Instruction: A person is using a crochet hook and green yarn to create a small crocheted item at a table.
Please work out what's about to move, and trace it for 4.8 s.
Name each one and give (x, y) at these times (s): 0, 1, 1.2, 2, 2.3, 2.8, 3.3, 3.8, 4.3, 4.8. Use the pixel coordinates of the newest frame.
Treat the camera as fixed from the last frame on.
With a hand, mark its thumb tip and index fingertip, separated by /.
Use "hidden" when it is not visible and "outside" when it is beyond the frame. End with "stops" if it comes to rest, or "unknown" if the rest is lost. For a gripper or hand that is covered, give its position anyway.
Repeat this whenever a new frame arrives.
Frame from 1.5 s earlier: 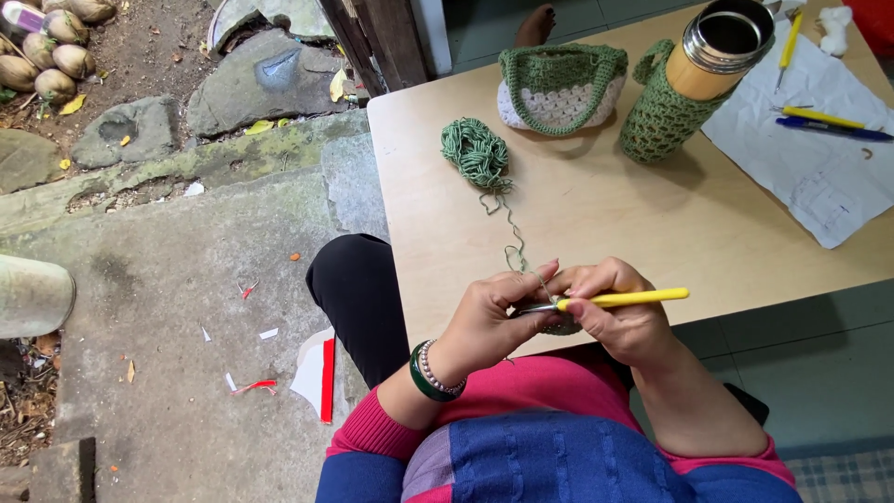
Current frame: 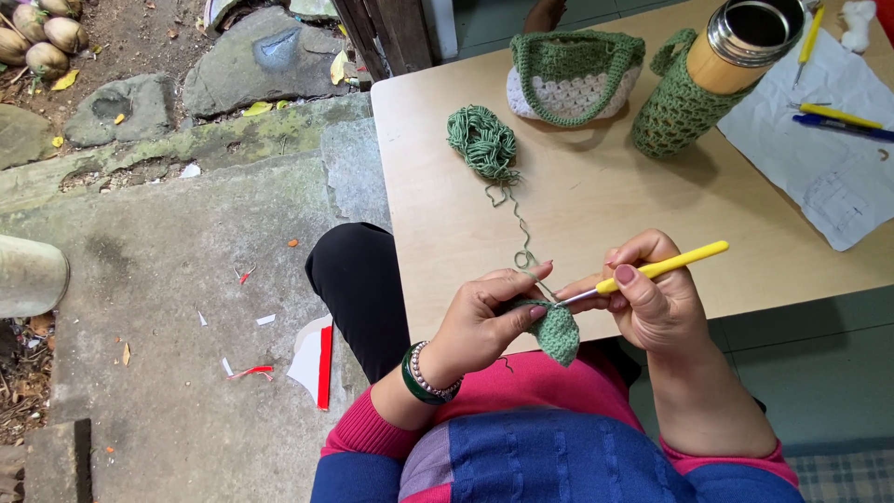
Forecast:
yellow-handled crochet hook: (640, 274) (619, 313) (640, 314) (597, 348) (635, 357) (626, 290) (605, 272) (590, 278) (592, 281) (603, 296)
small green crocheted piece: (555, 331) (559, 323) (562, 321) (521, 320) (535, 318) (547, 310) (554, 313) (560, 315) (545, 282) (534, 293)
left hand: (549, 314)/(552, 268) (543, 305)/(541, 257) (547, 304)/(539, 251) (554, 317)/(560, 262) (541, 312)/(545, 262) (542, 306)/(549, 248) (547, 309)/(544, 251) (553, 311)/(550, 257) (537, 274)/(518, 239) (542, 301)/(528, 241)
right hand: (623, 269)/(621, 264) (578, 301)/(583, 291) (599, 297)/(600, 293) (556, 341)/(551, 332) (594, 353)/(581, 342) (610, 280)/(594, 284) (604, 252)/(583, 270) (599, 256)/(578, 273) (582, 271)/(568, 265) (599, 299)/(582, 286)

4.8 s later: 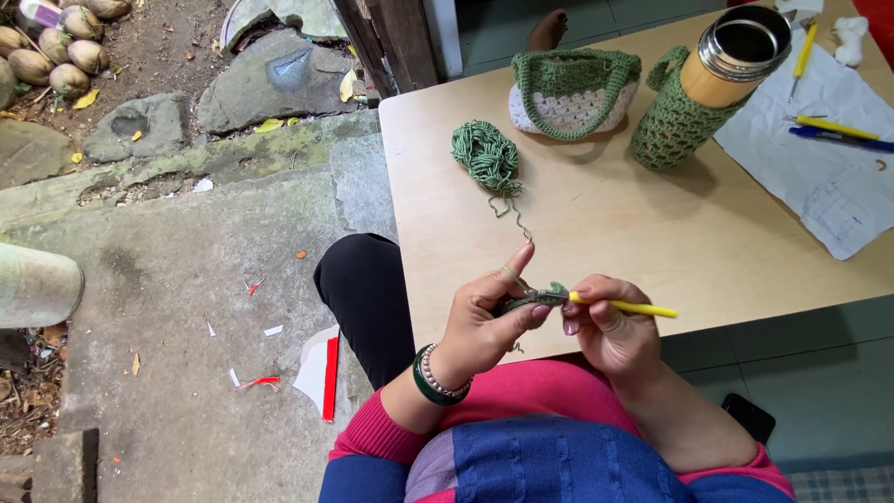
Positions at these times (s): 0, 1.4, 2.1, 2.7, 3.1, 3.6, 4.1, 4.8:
yellow-handled crochet hook: (603, 303) (601, 284) (632, 280) (569, 339) (609, 353) (592, 291) (590, 294) (625, 334)
small green crocheted piece: (535, 299) (555, 333) (550, 335) (538, 304) (537, 321) (542, 311) (530, 294) (512, 347)
left hand: (544, 307)/(529, 249) (561, 325)/(563, 274) (555, 322)/(559, 275) (551, 313)/(544, 262) (540, 310)/(546, 265) (550, 302)/(546, 254) (546, 295)/(526, 244) (522, 338)/(543, 284)
right hand: (599, 305)/(583, 294) (596, 274)/(585, 281) (604, 280)/(594, 286) (547, 321)/(548, 314) (576, 349)/(569, 341) (586, 280)/(574, 281) (588, 292)/(576, 283) (600, 343)/(590, 337)

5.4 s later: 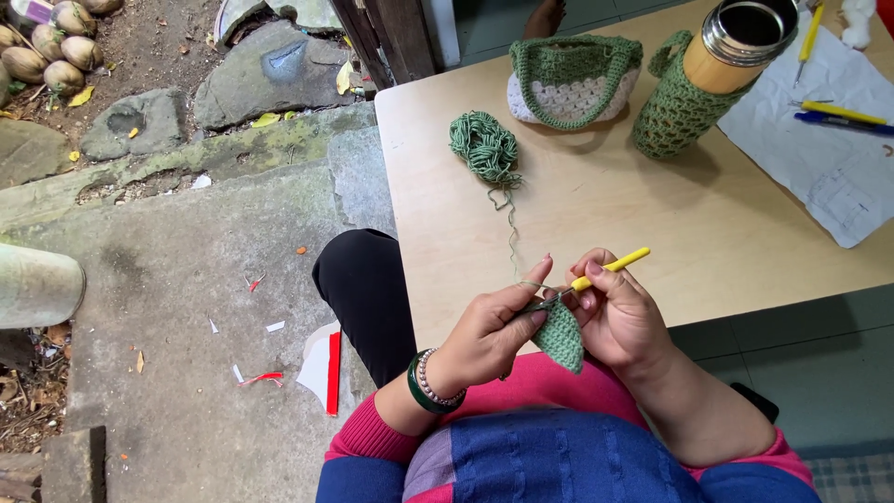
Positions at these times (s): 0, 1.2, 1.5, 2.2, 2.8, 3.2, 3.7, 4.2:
yellow-handled crochet hook: (592, 278) (566, 343) (605, 358) (582, 289) (623, 321) (642, 319) (605, 282) (637, 288)
small green crocheted piece: (556, 334) (536, 305) (542, 333) (545, 283) (544, 325) (535, 344) (552, 324) (548, 335)
left hand: (547, 312)/(555, 259) (537, 311)/(538, 257) (536, 317)/(552, 271) (533, 283)/(524, 246) (538, 324)/(541, 264) (532, 331)/(556, 280) (547, 312)/(550, 276) (531, 311)/(545, 272)
right hand: (593, 266)/(582, 273) (547, 315)/(543, 318) (567, 349)/(563, 347) (578, 279)/(567, 277) (597, 325)/(591, 312) (623, 329)/(608, 325) (594, 274)/(584, 277) (611, 279)/(604, 283)

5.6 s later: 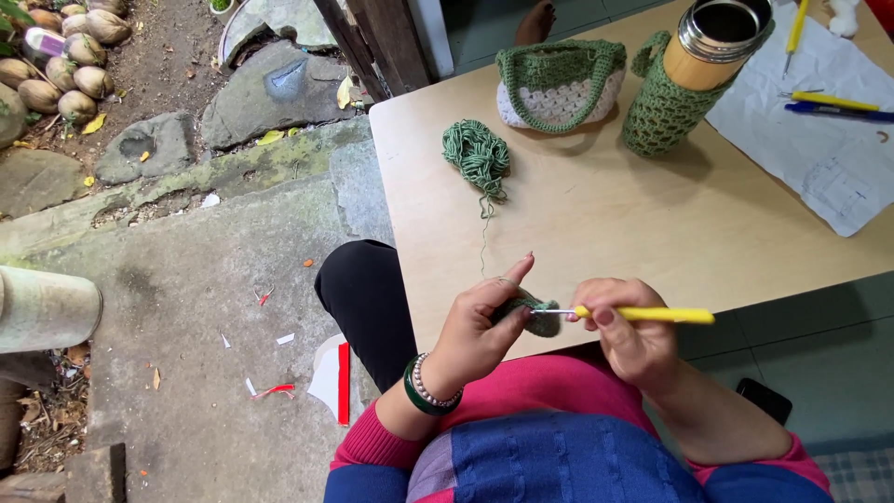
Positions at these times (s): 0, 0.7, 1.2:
yellow-handled crochet hook: (623, 313) (576, 290) (623, 280)
small green crocheted piece: (535, 314) (523, 289) (569, 308)
left hand: (533, 309)/(537, 263) (533, 289)/(469, 242) (548, 318)/(525, 269)
right hand: (599, 312)/(586, 307) (570, 283)/(558, 275) (602, 280)/(589, 286)

